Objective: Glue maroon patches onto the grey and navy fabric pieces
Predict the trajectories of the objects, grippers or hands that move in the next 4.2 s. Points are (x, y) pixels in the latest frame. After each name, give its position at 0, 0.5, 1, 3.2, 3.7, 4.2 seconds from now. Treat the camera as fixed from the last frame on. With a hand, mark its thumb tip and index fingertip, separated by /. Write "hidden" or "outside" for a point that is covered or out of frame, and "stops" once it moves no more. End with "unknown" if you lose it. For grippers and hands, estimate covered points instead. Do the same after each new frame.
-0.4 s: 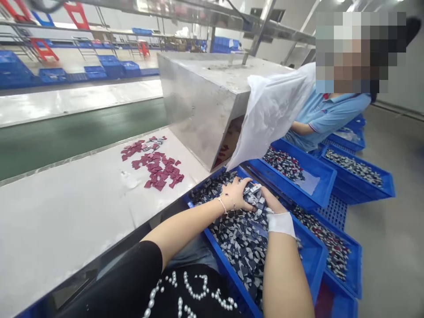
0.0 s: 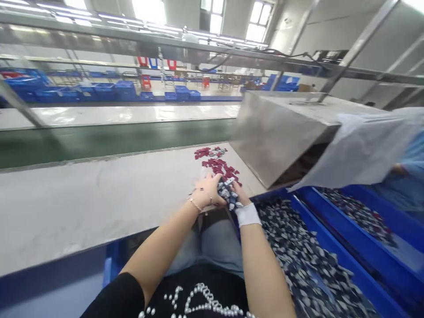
handful of grey and navy fabric pieces: (228, 192) (151, 175) (144, 176) hidden hidden hidden
left hand: (225, 206)/(222, 179) (153, 185)/(147, 164) (139, 193)/(131, 182) outside/(309, 275) (306, 316)/(299, 264) (303, 313)/(300, 263)
right hand: (221, 180)/(216, 183) (145, 166)/(144, 171) (154, 177)/(153, 168) unknown

